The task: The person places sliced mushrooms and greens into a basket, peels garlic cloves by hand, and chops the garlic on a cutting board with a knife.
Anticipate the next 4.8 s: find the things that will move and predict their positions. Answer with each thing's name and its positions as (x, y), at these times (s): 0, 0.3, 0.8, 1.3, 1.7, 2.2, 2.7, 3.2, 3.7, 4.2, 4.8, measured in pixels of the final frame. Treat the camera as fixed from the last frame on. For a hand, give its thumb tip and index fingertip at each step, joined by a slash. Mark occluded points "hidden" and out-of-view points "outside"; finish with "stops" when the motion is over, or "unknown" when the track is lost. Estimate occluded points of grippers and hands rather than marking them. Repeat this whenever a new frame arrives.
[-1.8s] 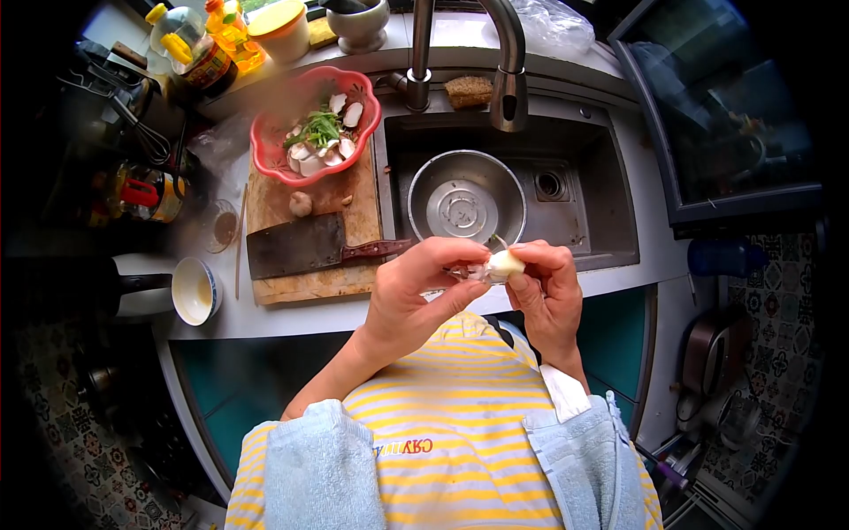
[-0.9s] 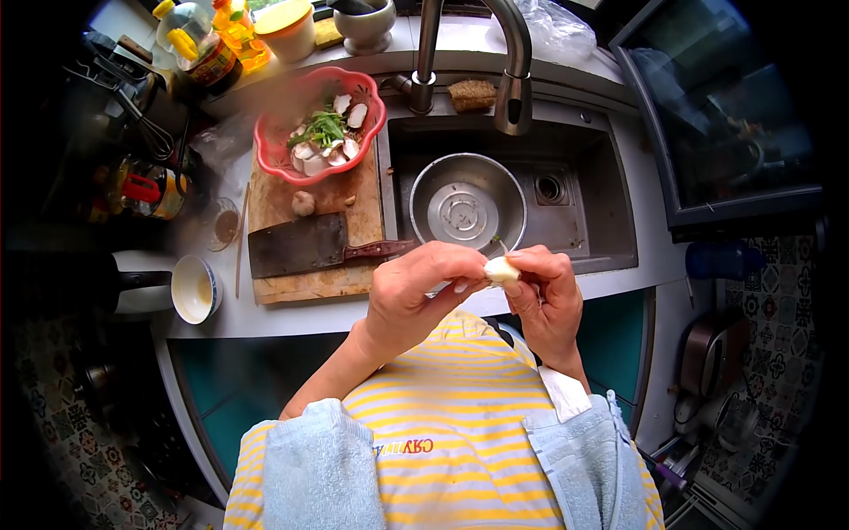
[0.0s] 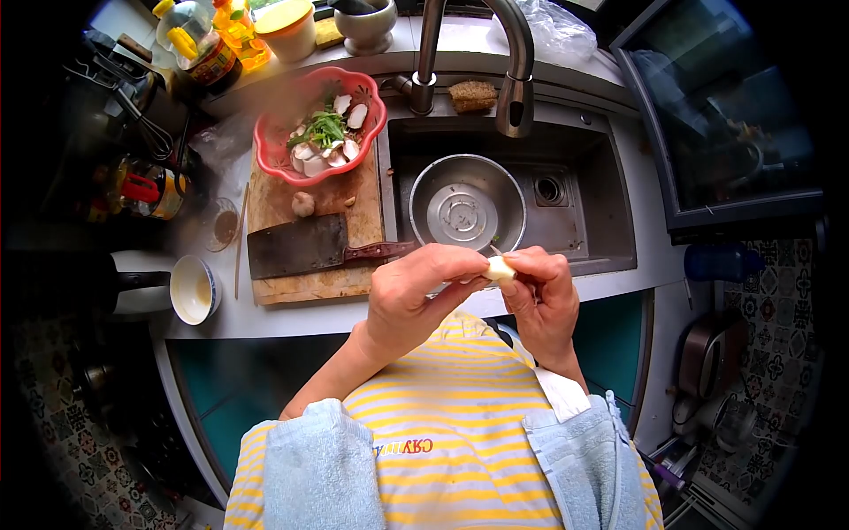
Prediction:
large garlic clove: (499, 269) (496, 269) (492, 268) (496, 262) (480, 252) (478, 239) (383, 225) (360, 208) (342, 195) stops
small garlic clove: hidden hidden hidden hidden hidden hidden hidden hidden (400, 241) (462, 253) (457, 258)
left hand: (477, 281)/(479, 267) (475, 284)/(478, 270) (467, 280)/(472, 273) (467, 273)/(465, 266) (456, 258)/(466, 241) (438, 258)/(445, 240) (301, 283)/(307, 274) (279, 319)/(279, 311) (350, 247)/(350, 233) (430, 247)/(437, 235) (439, 263)/(447, 255)
right hand: (498, 284)/(511, 262) (496, 284)/(511, 263) (492, 285)/(507, 265) (516, 255)/(511, 256) (497, 245)/(471, 243) (489, 234)/(465, 229) (384, 225)/(379, 222) (337, 194)/(343, 186) (412, 235)/(396, 212) (476, 257)/(470, 203) (471, 252)/(460, 247)

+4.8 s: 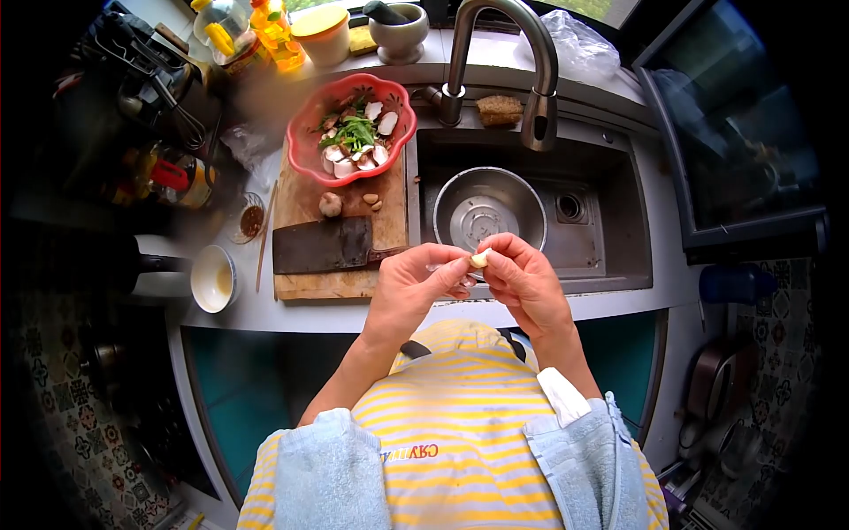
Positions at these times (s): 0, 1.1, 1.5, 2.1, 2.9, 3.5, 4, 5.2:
small garlic clove: (479, 260) (492, 266) (486, 258) (481, 265) (498, 265) (498, 258) (509, 256) (380, 198)
left hand: (462, 263)/(470, 256) (475, 272)/(482, 270) (471, 270)/(476, 267) (475, 277)/(473, 258) (481, 272)/(484, 257) (476, 259)/(487, 255) (472, 261)/(483, 260) (300, 308)/(303, 305)
right hand: (493, 255)/(482, 250) (502, 255)/(490, 244) (488, 260)/(479, 246) (493, 276)/(496, 262) (507, 274)/(514, 263) (507, 267)/(501, 250) (524, 251)/(502, 244) (388, 182)/(392, 177)

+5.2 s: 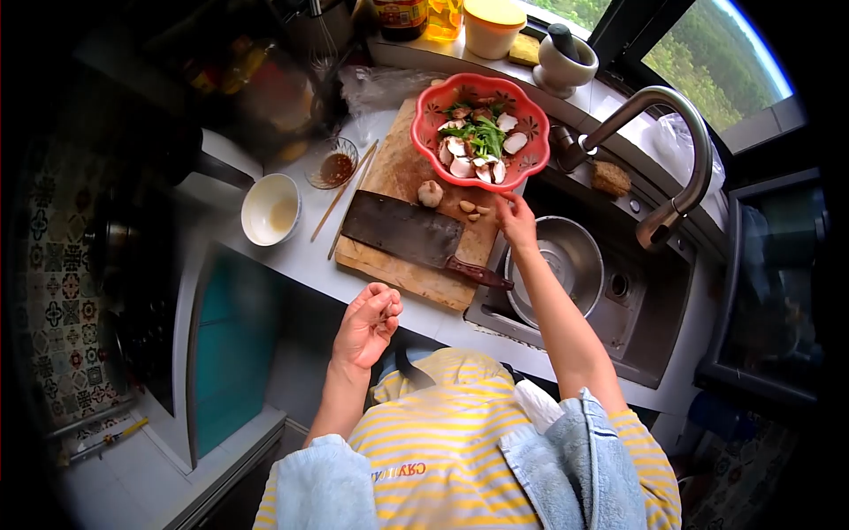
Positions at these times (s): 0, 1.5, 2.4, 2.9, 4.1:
small garlic clove: hidden (587, 317) (512, 357) (460, 381) (157, 378)
left hand: (381, 295)/(384, 292) (576, 325)/(579, 318) (505, 372)/(508, 362) (440, 393)/(443, 384) (153, 385)/(158, 378)
right hand: (495, 199)/(497, 195) (595, 315)/(592, 314) (514, 365)/(503, 354) (474, 377)/(456, 368) (159, 378)/(156, 373)

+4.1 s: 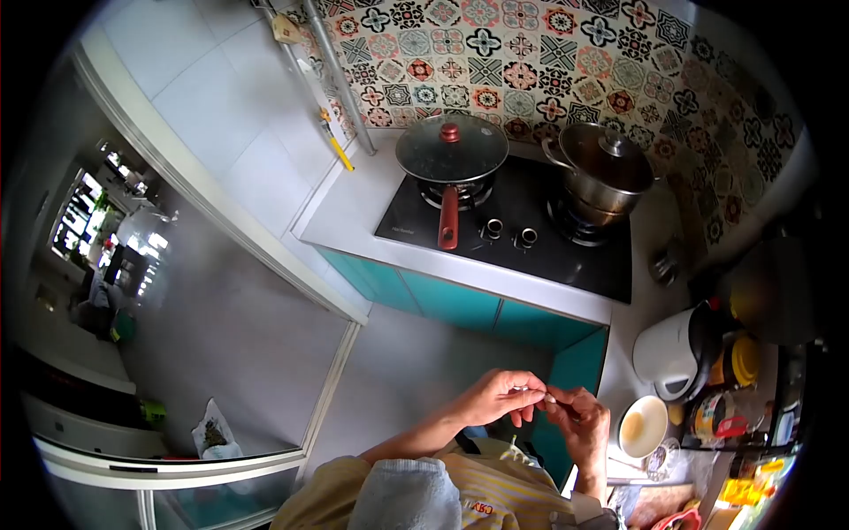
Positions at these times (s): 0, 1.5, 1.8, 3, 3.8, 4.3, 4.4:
small garlic clove: (549, 397) (562, 424) outside outside outside outside outside
left hand: (541, 393)/(547, 395) (555, 398)/(551, 406) outside outside outside outside outside
right hand: (551, 404)/(552, 392) (572, 438)/(575, 433) outside outside outside outside outside

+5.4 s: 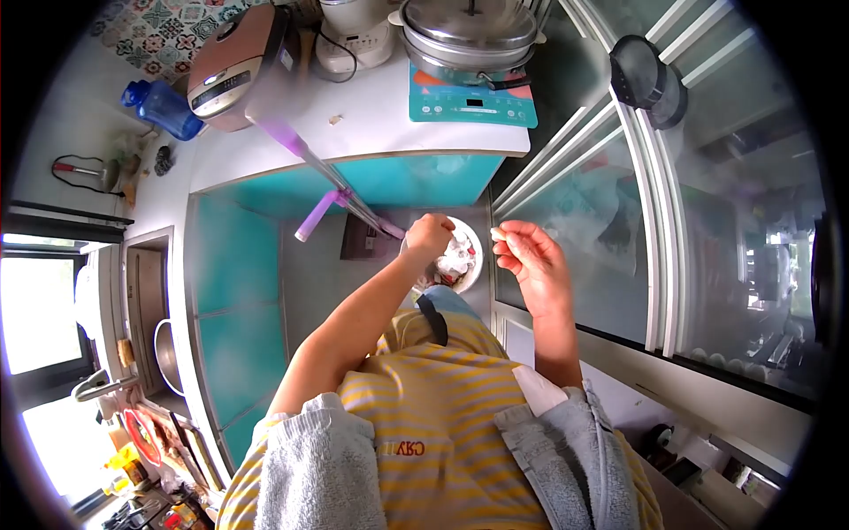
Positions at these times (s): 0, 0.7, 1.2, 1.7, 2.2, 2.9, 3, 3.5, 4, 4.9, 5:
small garlic clove: (497, 235) (492, 226) (482, 224) (489, 230) (484, 220) (475, 220) (481, 224) (484, 220) (475, 223) (487, 216) (484, 216)
left hand: (451, 234)/(448, 228) (467, 221)/(471, 218) (470, 227)/(472, 224) (476, 225)/(479, 229) (471, 229)/(477, 225) (471, 226)/(474, 228) (473, 225)/(475, 227) (466, 225)/(473, 222) (465, 226)/(471, 220) (470, 225)/(475, 220) (472, 223)/(475, 222)
right hand: (514, 235)/(505, 227) (507, 227)/(498, 215) (495, 223)/(491, 212) (500, 232)/(489, 213) (489, 231)/(489, 210) (491, 234)/(482, 217) (487, 234)/(487, 213) (497, 222)/(486, 217) (482, 232)/(481, 217) (492, 225)/(497, 209) (491, 225)/(494, 211)

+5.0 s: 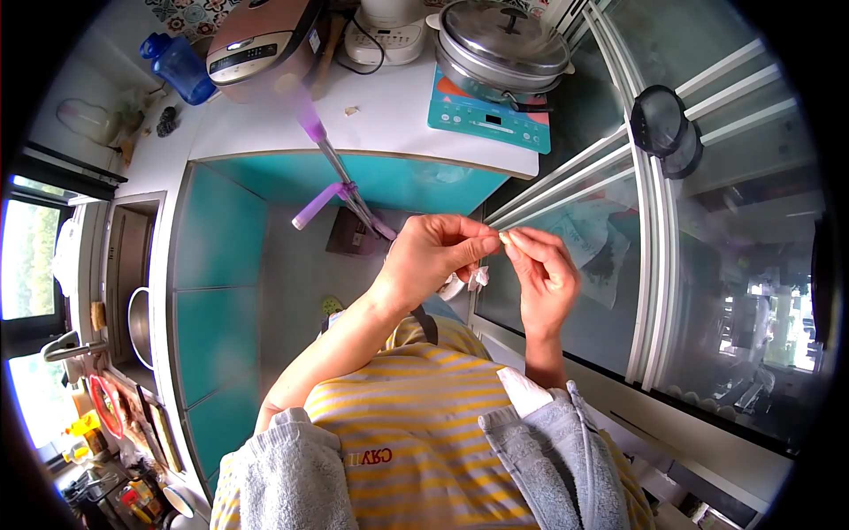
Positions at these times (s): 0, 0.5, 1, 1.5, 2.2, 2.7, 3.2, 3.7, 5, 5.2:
small garlic clove: (504, 237) (495, 234) (512, 239) (502, 246) (525, 236) hidden hidden hidden (125, 397) (125, 397)
left hand: (493, 243)/(494, 241) (488, 237)/(486, 241) (500, 235)/(501, 238) (495, 240)/(499, 243) (464, 219)/(467, 223) (466, 228)/(471, 222) (437, 263)/(444, 240) (187, 381)/(186, 374) (139, 439)/(135, 443) (137, 423)/(136, 425)
right hand: (507, 247)/(515, 234) (504, 242)/(507, 232) (518, 243)/(515, 229) (512, 247)/(509, 235) (541, 234)/(515, 224) (460, 214)/(457, 211) (494, 223)/(493, 224) (317, 315)/(320, 315) (142, 414)/(138, 420) (144, 416)/(141, 422)

